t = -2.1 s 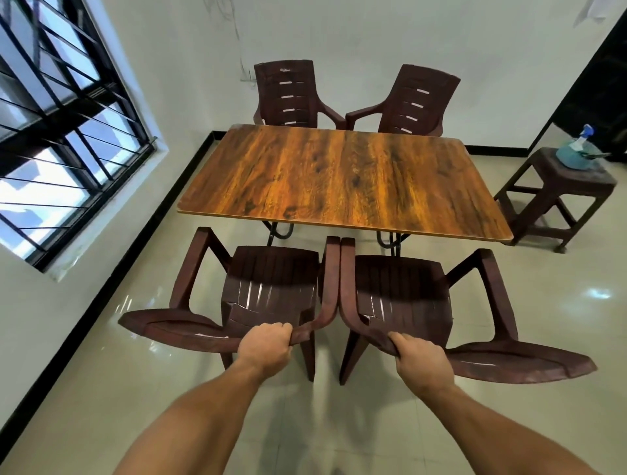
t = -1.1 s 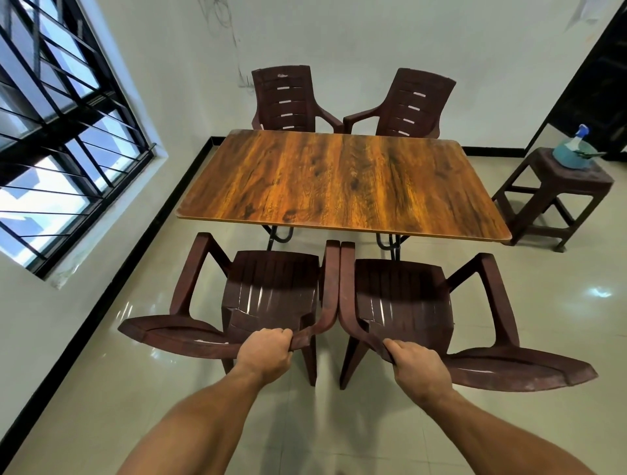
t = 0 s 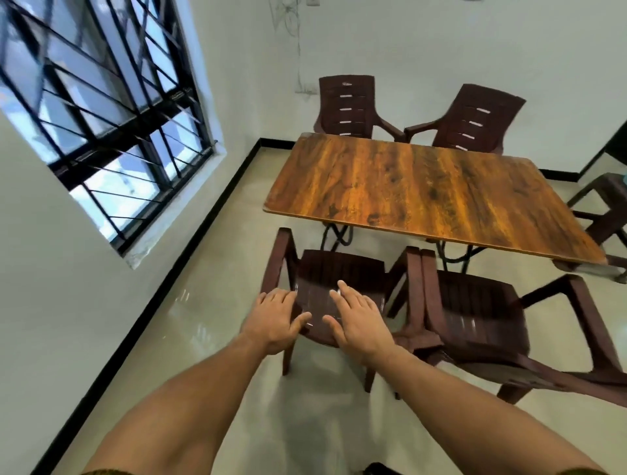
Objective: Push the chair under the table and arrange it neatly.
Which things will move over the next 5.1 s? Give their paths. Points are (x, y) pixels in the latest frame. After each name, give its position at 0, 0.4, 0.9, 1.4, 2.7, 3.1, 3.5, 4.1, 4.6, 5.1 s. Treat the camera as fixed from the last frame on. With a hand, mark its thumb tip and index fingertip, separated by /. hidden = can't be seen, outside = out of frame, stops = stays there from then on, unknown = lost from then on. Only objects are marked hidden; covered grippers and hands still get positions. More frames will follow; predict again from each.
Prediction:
maroon plastic armchair: (350, 118) (350, 118) (350, 118) (350, 118) (350, 118) (350, 118) (350, 118) (345, 128) (348, 116) (338, 112)
left hand: (309, 310)/(295, 292) (243, 275)/(234, 259) (236, 226)/(236, 216) (251, 182)/(260, 173) (291, 128)/(307, 128) (309, 99)/(321, 98) (327, 81)/(335, 81) (346, 83)/(353, 87) (345, 77)/(350, 84) (339, 75)/(346, 81)
right hand: (325, 314)/(332, 288) (243, 273)/(251, 256) (244, 228)/(256, 221) (261, 183)/(274, 180) (298, 118)/(310, 130) (312, 91)/(323, 100) (327, 79)/(336, 82) (340, 76)/(348, 86) (338, 68)/(335, 80) (334, 59)/(330, 76)

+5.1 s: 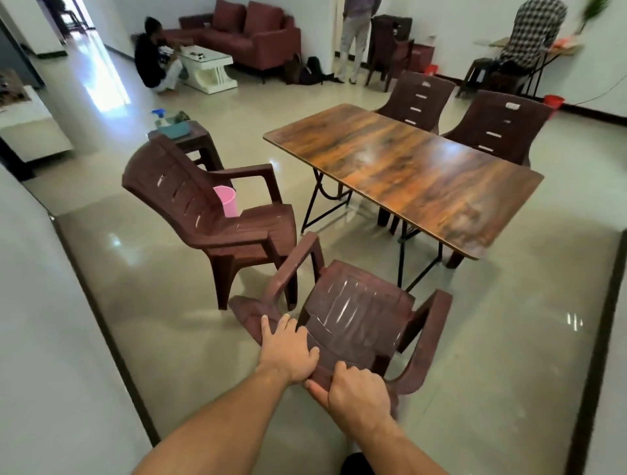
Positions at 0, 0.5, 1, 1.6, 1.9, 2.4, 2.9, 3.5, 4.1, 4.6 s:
maroon plastic armchair: (345, 328) (358, 304) (354, 296) (348, 299) (345, 309) (353, 299) (354, 293) (352, 301) (352, 302) (357, 294)
left hand: (316, 343)/(302, 328) (313, 290)/(302, 295) (306, 264)/(299, 267) (298, 275)/(284, 277) (282, 265)/(270, 267) (289, 262)/(283, 267) (311, 279)/(298, 283) (294, 313)/(291, 299) (299, 307)/(289, 300) (305, 299)/(301, 285)
right hand: (305, 386)/(338, 374) (307, 312)/(336, 318) (292, 287)/(319, 298) (273, 287)/(308, 305) (250, 277)/(277, 295) (263, 275)/(289, 293) (295, 290)/(327, 304) (289, 308)/(323, 317) (291, 315)/(324, 324) (307, 297)/(335, 307)

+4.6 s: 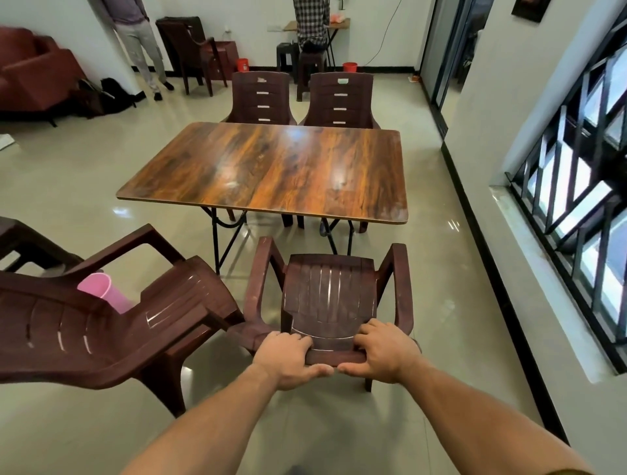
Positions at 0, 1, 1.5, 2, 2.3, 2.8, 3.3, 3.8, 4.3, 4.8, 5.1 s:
maroon plastic armchair: (122, 323) (122, 323) (122, 323) (122, 323) (122, 323) (121, 315) (106, 315) (89, 305) (128, 290) (140, 276) (135, 274)
left hand: (336, 369)/(306, 351) (314, 349)/(295, 336) (259, 331)/(250, 314) (62, 329)/(67, 309) outside outside outside outside (50, 332)/(70, 317) (72, 311)/(85, 294) (83, 312)/(99, 298)
right hand: (337, 366)/(355, 350) (323, 349)/(333, 316) (294, 322)/(311, 306) (71, 330)/(107, 306) outside outside outside outside (43, 325)/(98, 317) (54, 303)/(104, 302) (63, 304)/(104, 284)

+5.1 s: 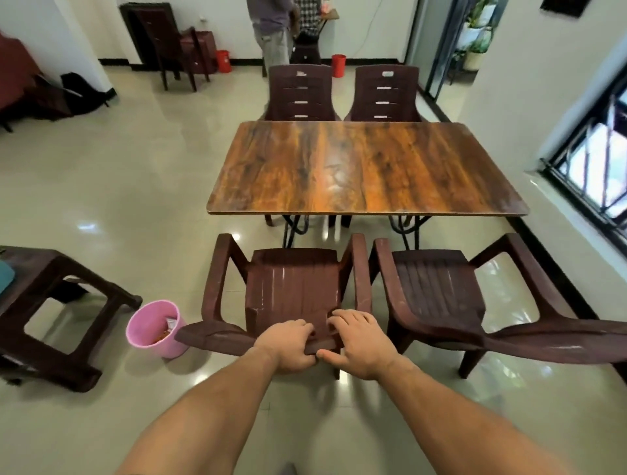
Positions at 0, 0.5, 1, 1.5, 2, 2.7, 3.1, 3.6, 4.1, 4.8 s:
maroon plastic armchair: (456, 309) (461, 306) (449, 298) (446, 299) (445, 296) (443, 295) (445, 296) (440, 295) stops
maroon plastic armchair: (289, 299) (290, 303) (291, 304) (293, 304) (292, 299) (291, 300) (291, 301) (302, 301) stops
left hand: (320, 354)/(311, 333) (358, 335)/(351, 334) (360, 336)/(352, 332) (366, 335)/(362, 326) (366, 327)/(362, 316) (367, 331)/(363, 321) (371, 329)/(363, 322) (329, 309)/(310, 289) (212, 311)/(210, 293) (202, 258)/(208, 247)
right hand: (319, 350)/(329, 318) (477, 358)/(481, 329) (465, 328)/(450, 314) (477, 349)/(462, 334) (466, 327)/(452, 314) (466, 327)/(451, 314) (454, 332)/(455, 320) (351, 292)/(351, 269) (215, 305)/(230, 288) (218, 251)/(234, 247)

